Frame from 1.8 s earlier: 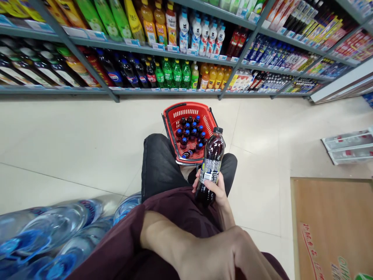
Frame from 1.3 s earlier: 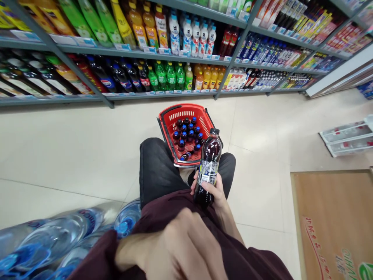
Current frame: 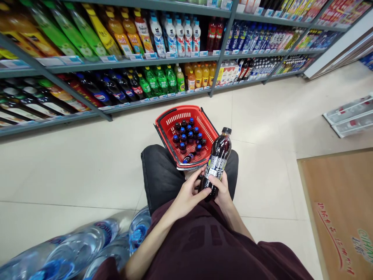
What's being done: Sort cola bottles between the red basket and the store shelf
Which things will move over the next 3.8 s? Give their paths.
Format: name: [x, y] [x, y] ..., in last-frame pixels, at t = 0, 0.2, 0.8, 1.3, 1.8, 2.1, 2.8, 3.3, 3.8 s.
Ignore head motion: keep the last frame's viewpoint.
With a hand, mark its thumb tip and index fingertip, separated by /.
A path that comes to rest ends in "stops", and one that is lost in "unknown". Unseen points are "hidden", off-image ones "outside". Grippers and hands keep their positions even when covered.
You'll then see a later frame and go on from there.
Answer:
black-capped lime Pepsi bottle: [217, 163] [217, 163] [216, 164] [215, 167] [219, 172] [218, 173] [218, 174] [221, 175] [222, 174]
left hand: [211, 188]/[207, 165] [212, 188]/[207, 165] [212, 189]/[207, 166] [215, 196]/[207, 171] [211, 186]/[209, 168] [212, 186]/[210, 168] [216, 194]/[209, 173] [219, 195]/[214, 174] [218, 191]/[212, 166]
right hand: [208, 177]/[210, 167] [208, 177]/[210, 168] [208, 176]/[210, 167] [210, 171]/[210, 165] [228, 163]/[211, 173] [226, 164]/[208, 171] [218, 168]/[213, 168] [223, 168]/[216, 169] [225, 164]/[222, 161]

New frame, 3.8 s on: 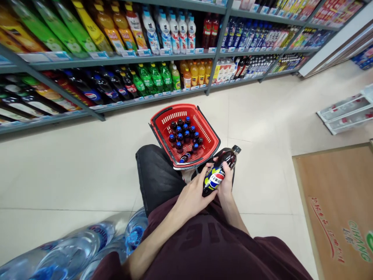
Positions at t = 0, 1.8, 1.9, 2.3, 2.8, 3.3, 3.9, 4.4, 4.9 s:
black-capped lime Pepsi bottle: [219, 173] [224, 174] [209, 186] [213, 183] [212, 176] [212, 177] [215, 184] [215, 185] [212, 182]
left hand: [214, 190]/[208, 165] [187, 176]/[197, 172] [185, 180]/[202, 182] [191, 178]/[205, 189] [195, 185]/[191, 175] [198, 191]/[203, 185] [201, 199]/[210, 199] [202, 200]/[212, 204] [194, 191]/[199, 203]
right hand: [222, 163]/[219, 160] [245, 170]/[230, 166] [241, 166]/[228, 165] [244, 161]/[230, 161] [240, 157]/[229, 157] [233, 156]/[228, 154] [233, 158]/[225, 158] [232, 162]/[224, 162] [230, 157]/[222, 157]

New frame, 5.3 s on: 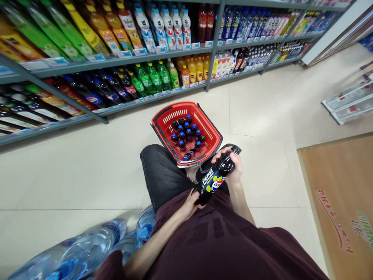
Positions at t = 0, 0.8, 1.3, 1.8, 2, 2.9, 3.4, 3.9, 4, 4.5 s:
black-capped lime Pepsi bottle: [214, 178] [216, 177] [214, 177] [213, 171] [213, 171] [222, 175] [214, 181] [189, 156] [186, 157] [192, 158]
left hand: [198, 192]/[203, 196] [210, 205]/[208, 188] [211, 202]/[207, 185] [207, 189]/[200, 173] [198, 187]/[200, 174] [206, 201]/[213, 175] [212, 196]/[217, 185] [199, 173]/[186, 159] [196, 173]/[182, 160] [192, 178]/[186, 160]
right hand: [230, 154]/[223, 154] [233, 149]/[225, 151] [231, 150]/[223, 151] [221, 151]/[223, 149] [223, 150]/[226, 148] [233, 155]/[231, 151] [221, 153]/[216, 152] [188, 173]/[192, 155] [183, 176]/[186, 161] [193, 172]/[189, 161]

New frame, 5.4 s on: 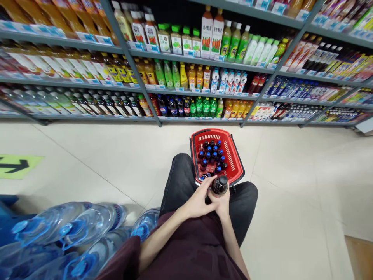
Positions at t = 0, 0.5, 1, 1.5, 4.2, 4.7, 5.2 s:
black-capped lime Pepsi bottle: [219, 187] [210, 188] [180, 166] [174, 154] [244, 51] [229, 45] [177, 45]
left hand: [216, 204]/[218, 177] [212, 201]/[210, 177] [184, 160]/[174, 154] [175, 144]/[168, 143] [259, 55]/[248, 46] [228, 51]/[237, 44] outside

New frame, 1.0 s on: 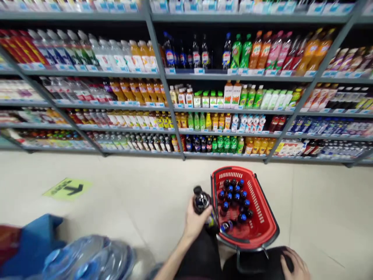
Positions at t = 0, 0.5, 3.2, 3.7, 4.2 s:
black-capped lime Pepsi bottle: [205, 210] [201, 196] [268, 122] [253, 111] [211, 110]
left hand: [210, 204]/[201, 194] [203, 186]/[196, 183] [283, 125]/[271, 116] [253, 118]/[260, 109] [202, 39]/[205, 30]

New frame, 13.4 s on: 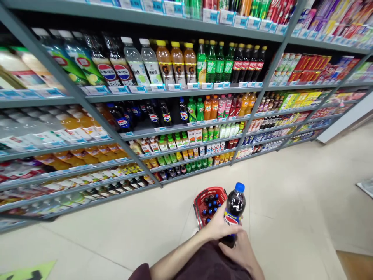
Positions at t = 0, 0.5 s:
blue-capped Pepsi bottle: [233, 215] [245, 220]
left hand: [243, 232]/[238, 208] [240, 207]/[257, 214]
right hand: [224, 238]/[225, 234] [252, 270]/[237, 227]

